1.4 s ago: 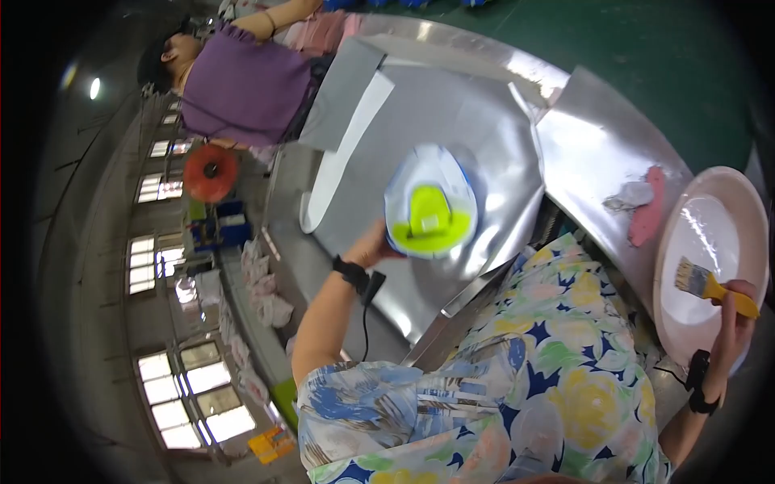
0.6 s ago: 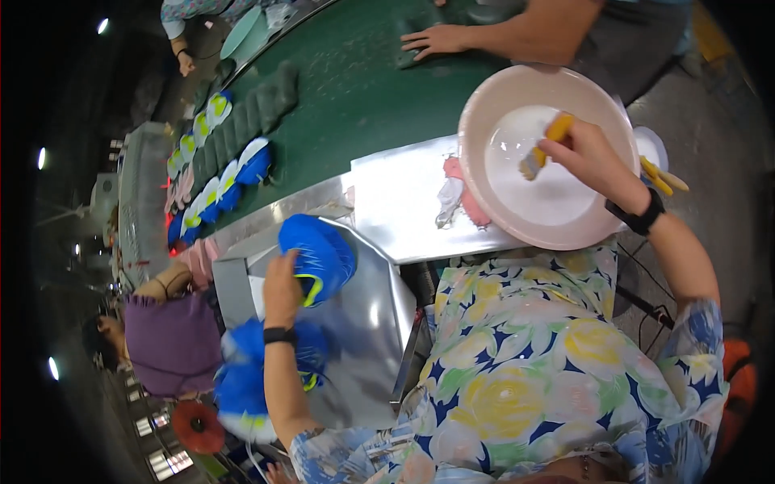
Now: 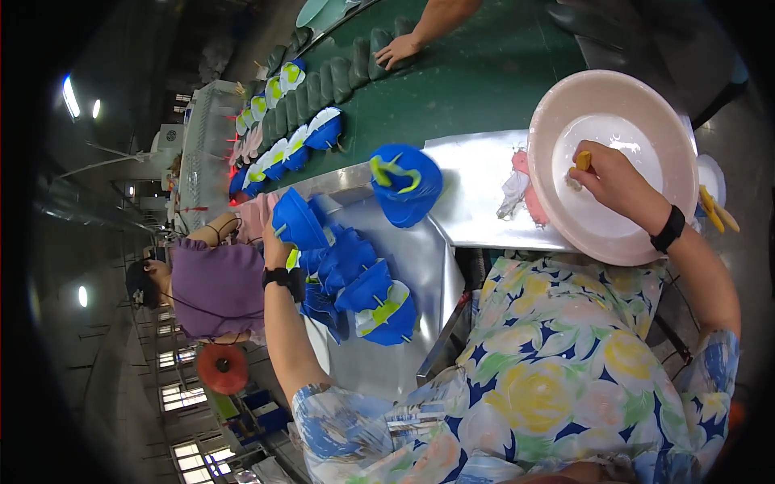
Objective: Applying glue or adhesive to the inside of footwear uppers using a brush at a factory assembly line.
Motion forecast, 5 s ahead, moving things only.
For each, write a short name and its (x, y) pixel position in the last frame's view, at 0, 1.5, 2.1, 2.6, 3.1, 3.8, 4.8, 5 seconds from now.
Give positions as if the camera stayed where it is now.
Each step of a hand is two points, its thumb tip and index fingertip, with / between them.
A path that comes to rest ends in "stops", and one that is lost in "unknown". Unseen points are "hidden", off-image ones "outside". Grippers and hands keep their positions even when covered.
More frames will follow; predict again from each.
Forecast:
yellow-handled glue brush: (581, 167) (622, 126) (627, 148) (608, 132) (597, 125) (620, 140) (640, 164) (657, 188)
blue shoe upper with lime lining: (404, 184) (404, 184) (404, 184) (404, 184) (404, 184) (404, 184) (344, 71) (343, 63)
blue shoe upper with lime lining: (298, 221) (543, 87) (534, 140) (527, 175) (476, 140) (297, 122) (324, 121) (324, 121)
left hand: (290, 222)/(286, 206) (459, 80)/(454, 49) unknown
right hand: (579, 176)/(582, 166) (629, 114)/(620, 130) (626, 159)/(637, 138) (605, 135)/(615, 130) (593, 133)/(602, 130) (631, 129)/(634, 128) (650, 157)/(652, 154) (665, 183)/(668, 180)

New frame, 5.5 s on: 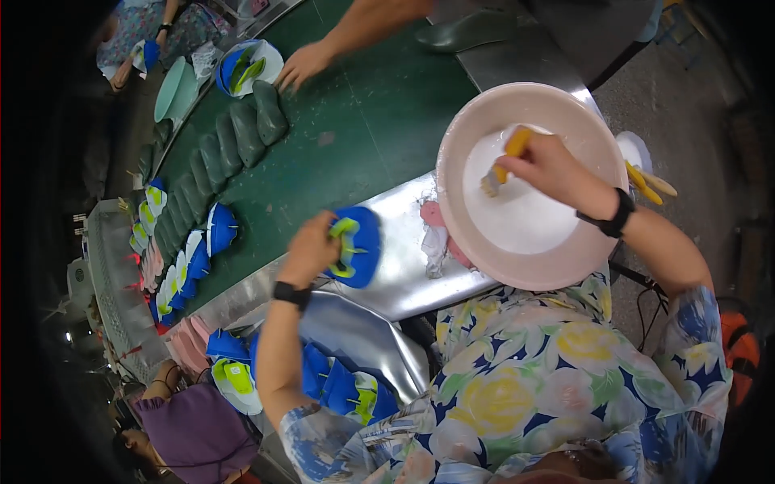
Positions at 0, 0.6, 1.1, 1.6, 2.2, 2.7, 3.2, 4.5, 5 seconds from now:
yellow-handled glue brush: (506, 160) (564, 142) (566, 147) (548, 182) (527, 273) (553, 172) (532, 152) (564, 171) (534, 158)
blue shoe upper with lime lining: (351, 246) (368, 217) (424, 174) (414, 153) (486, 299) (458, 229) (277, 190) (218, 239) (218, 239)
blue shoe upper with lime lining: hidden hidden hidden hidden hidden hidden (237, 385) (220, 333) (371, 241)
left hand: (335, 238)/(331, 218) (305, 188)/(334, 162) (377, 180)/(393, 124) (377, 148)/(341, 106) (432, 237)/(451, 177) (381, 197)/(420, 160) (279, 214)/(278, 204) (208, 345)/(201, 339) (335, 285)/(316, 274)
right hand: (503, 163)/(510, 159) (562, 154)/(565, 137) (568, 142)/(564, 145) (551, 175)/(539, 187) (530, 287)/(541, 277) (552, 184)/(562, 168) (541, 149)/(543, 144) (573, 158)/(574, 157) (531, 157)/(538, 155)

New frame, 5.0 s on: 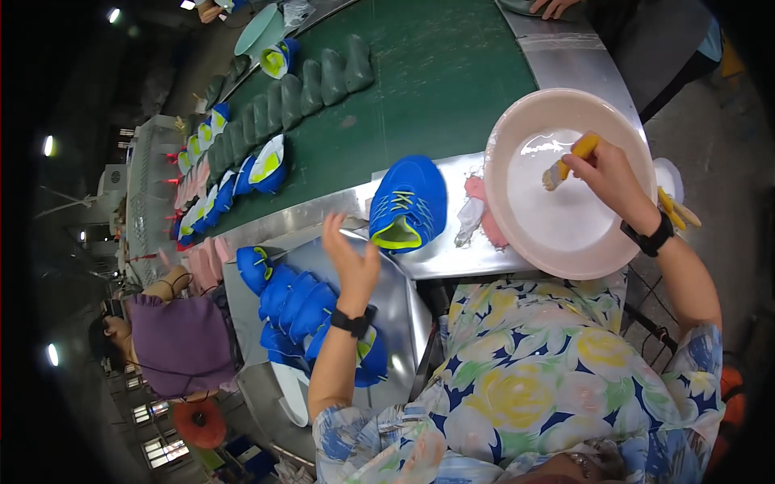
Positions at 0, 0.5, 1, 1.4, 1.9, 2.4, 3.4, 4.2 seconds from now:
yellow-handled glue brush: (570, 161) (588, 161) (607, 122) (556, 149) (549, 166) (585, 143) (538, 162) (549, 142)
blue shoe upper with lime lining: (407, 203) (379, 169) (466, 157) (473, 142) (445, 156) (489, 141) (504, 235) (475, 194)
left hand: (363, 235)/(348, 219) (364, 156)/(361, 131) (452, 118)/(459, 103) (453, 119)/(445, 94) (413, 148)/(410, 130) (449, 143)/(431, 104) (500, 195)/(504, 171) (452, 158)/(459, 147)
right hand: (567, 158)/(575, 160) (584, 172)/(588, 158) (602, 126)/(611, 123) (568, 168)/(545, 132) (549, 177)/(552, 169) (585, 132)/(588, 142) (530, 200)/(541, 182) (543, 153)/(553, 142)

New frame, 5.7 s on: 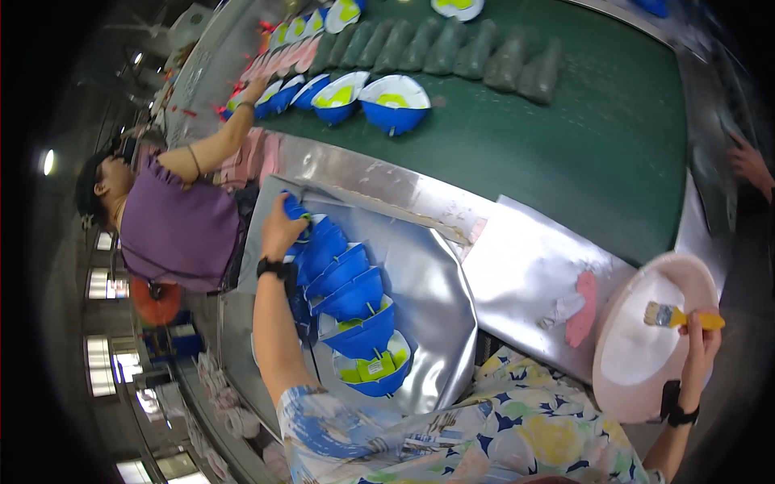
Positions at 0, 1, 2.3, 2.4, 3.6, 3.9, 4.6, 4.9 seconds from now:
yellow-handled glue brush: (682, 318) (692, 327) (701, 351) (705, 351) (711, 314) (681, 317) (687, 316) (674, 338)
blue shoe upper with lime lining: (295, 213) (615, 294) (714, 346) (706, 348) (574, 169) (427, 97) (375, 113) (375, 113)
blue shoe upper with lime lining: hidden hidden hidden hidden hidden hidden (314, 241) (320, 255)
left hand: (308, 220)/(288, 195) (500, 161)/(527, 168) (633, 237)/(645, 195) (632, 241)/(641, 199) (503, 148)/(502, 137) (420, 105)/(407, 100) (344, 247)/(320, 222) (345, 258)/(324, 237)
right hand: (697, 315)/(694, 314) (687, 332)/(693, 326) (704, 354)/(699, 345) (707, 356)/(706, 346) (714, 317)/(713, 314) (689, 317)/(690, 318) (702, 316)/(698, 316) (686, 338)/(684, 337)

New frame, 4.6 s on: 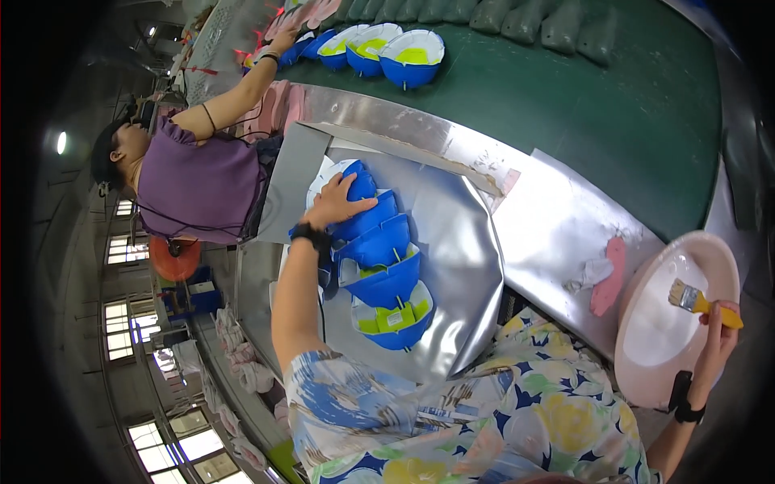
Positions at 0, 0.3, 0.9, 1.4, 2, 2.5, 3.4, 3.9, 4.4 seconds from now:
yellow-handled glue brush: (704, 305) (690, 325) (682, 336) (645, 279) (666, 309) (730, 318) (701, 319) (719, 360) (714, 324)
blue shoe upper with lime lining: (343, 188) (348, 201) (417, 206) (418, 186) (361, 171) (609, 241) (675, 222) (632, 261) (622, 287)
blue shoe upper with lime lining: (369, 215) (374, 226) (499, 274) stops
left hand: (372, 194)/(349, 170) (373, 204)/(353, 183) (347, 232)/(344, 216) (408, 230)/(429, 217) (339, 164)/(341, 125) (656, 202)/(661, 179) (683, 224)/(696, 188) (657, 232)/(669, 230) (646, 233)/(660, 236)
right hand: (718, 308)/(714, 308) (701, 327)/(699, 326) (689, 336)/(690, 334) (645, 283)/(650, 279) (656, 316)/(664, 308) (724, 325)/(730, 319) (711, 319)/(696, 314) (712, 365)/(723, 359) (709, 328)/(715, 324)

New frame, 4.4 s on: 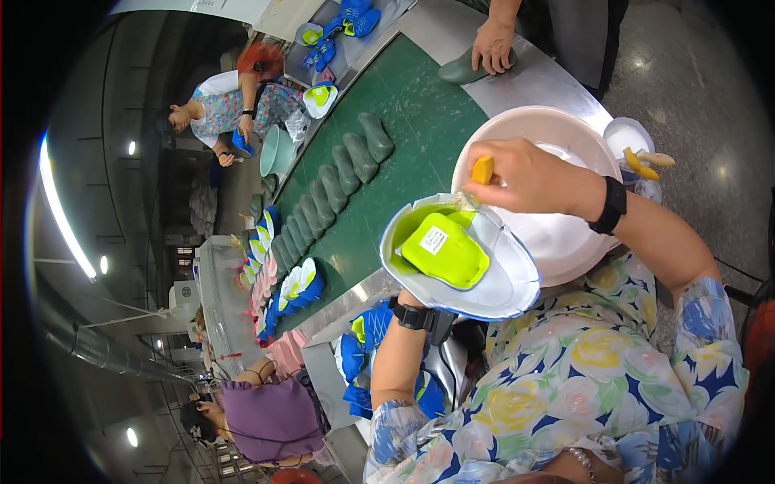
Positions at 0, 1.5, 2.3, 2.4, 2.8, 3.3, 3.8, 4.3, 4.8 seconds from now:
yellow-handled glue brush: (477, 181) (516, 180) (503, 223) (507, 217) (508, 205) (515, 145) (501, 134) (500, 165) (492, 163)
blue shoe upper with lime lining: (459, 257) (316, 263) stops
blue shoe upper with lime lining: (373, 327) (373, 327) (382, 360) (374, 342) (437, 260) (383, 246) (416, 206) (414, 190) (429, 210)
left hand: (408, 230)/(431, 210) (313, 286)/(308, 290) (367, 361)/(364, 344) (355, 348)/(356, 335) (418, 285)/(407, 260) (347, 240)/(355, 220) (374, 211)/(372, 184) (382, 202)/(361, 186) (393, 206)/(402, 186)
right hand: (474, 192)/(485, 177) (514, 163)/(519, 164) (499, 226)/(509, 216) (502, 227)/(511, 215) (506, 219)/(507, 207) (512, 155)/(515, 142) (493, 137)/(509, 129) (492, 160)/(503, 167) (490, 175)/(499, 160)

